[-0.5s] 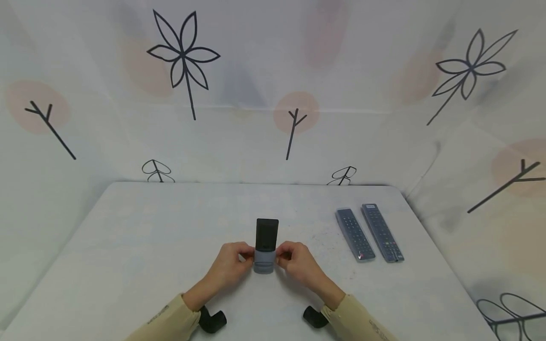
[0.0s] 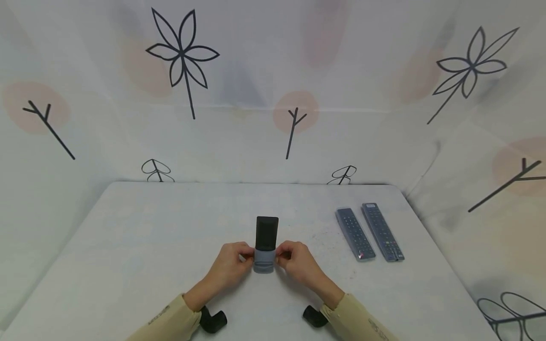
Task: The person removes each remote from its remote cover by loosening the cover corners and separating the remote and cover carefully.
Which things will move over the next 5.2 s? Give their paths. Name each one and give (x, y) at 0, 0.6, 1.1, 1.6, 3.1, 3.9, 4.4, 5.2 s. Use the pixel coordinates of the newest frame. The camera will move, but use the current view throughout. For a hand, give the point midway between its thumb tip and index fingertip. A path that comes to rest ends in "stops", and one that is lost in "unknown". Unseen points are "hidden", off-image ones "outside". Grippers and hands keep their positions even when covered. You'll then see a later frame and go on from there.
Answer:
right hand: (283, 260) (284, 261) (285, 262) (285, 263) (280, 259) (276, 262) (276, 261) (288, 238)

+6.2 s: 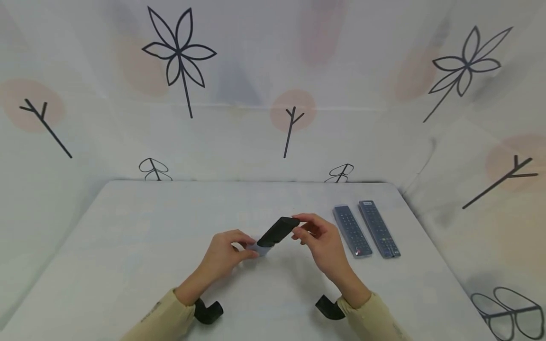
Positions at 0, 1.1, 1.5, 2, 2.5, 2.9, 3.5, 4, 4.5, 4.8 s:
black remote control: (273, 236) (270, 234) (270, 237) (273, 240) (275, 246) (271, 249) (271, 244) (273, 245) (276, 246) (278, 247)
translucent silicone remote cover: (258, 249) (242, 227) (242, 228) (245, 230) (250, 229) (247, 231) (245, 230) (247, 233) (248, 237) (249, 239)
left hand: (264, 251) (245, 223) (243, 222) (244, 227) (247, 226) (252, 228) (243, 226) (240, 231) stops
right hand: (300, 226) (304, 234) (301, 240) (299, 244) (296, 256) (293, 258) (290, 251) (293, 247) (299, 246) (303, 245)

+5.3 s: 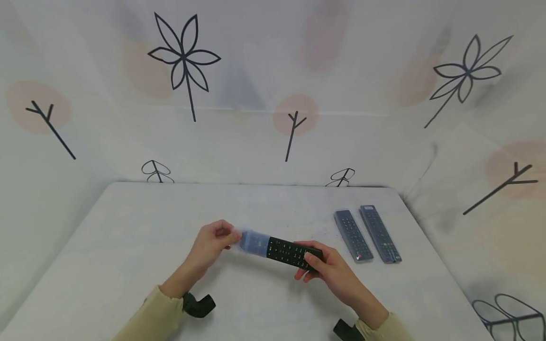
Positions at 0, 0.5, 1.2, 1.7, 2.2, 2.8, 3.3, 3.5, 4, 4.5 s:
black remote control: (282, 250) (285, 252) (250, 232) (270, 239) (280, 244) (282, 245) (285, 246) (281, 242) (280, 253) (285, 257)
translucent silicone remote cover: (253, 242) (255, 245) (219, 230) (241, 235) (247, 237) (247, 239) (245, 239) (241, 235) (244, 251) (245, 261)
left hand: (246, 236) (253, 241) (220, 227) (236, 231) (242, 234) (239, 235) (238, 235) (237, 232) (254, 249) (251, 258)

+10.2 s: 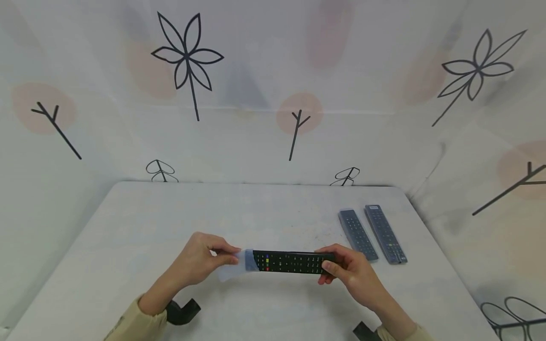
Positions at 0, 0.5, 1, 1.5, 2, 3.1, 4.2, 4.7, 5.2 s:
black remote control: (291, 262) (293, 262) (305, 256) (300, 260) (294, 260) (279, 253) (251, 247) (242, 244) (227, 243)
translucent silicone remote cover: (237, 263) (235, 263) (215, 251) (208, 243) (205, 244) (198, 246) stops
left hand: (247, 259) (242, 258) (223, 244) (216, 234) (211, 235) (198, 243) stops
right hand: (326, 261) (328, 260) (338, 256) (331, 259) (325, 259) (303, 267) (270, 262) (255, 258) (239, 260)

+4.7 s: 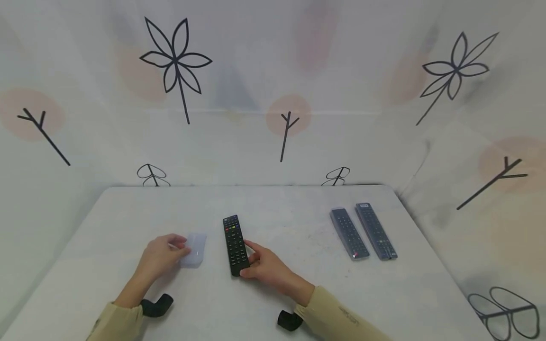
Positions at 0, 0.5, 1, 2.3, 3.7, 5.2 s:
black remote control: (235, 245) (220, 246) (215, 247) stops
right hand: (249, 259) (233, 261) (229, 267) (253, 249) (354, 227) (355, 234)

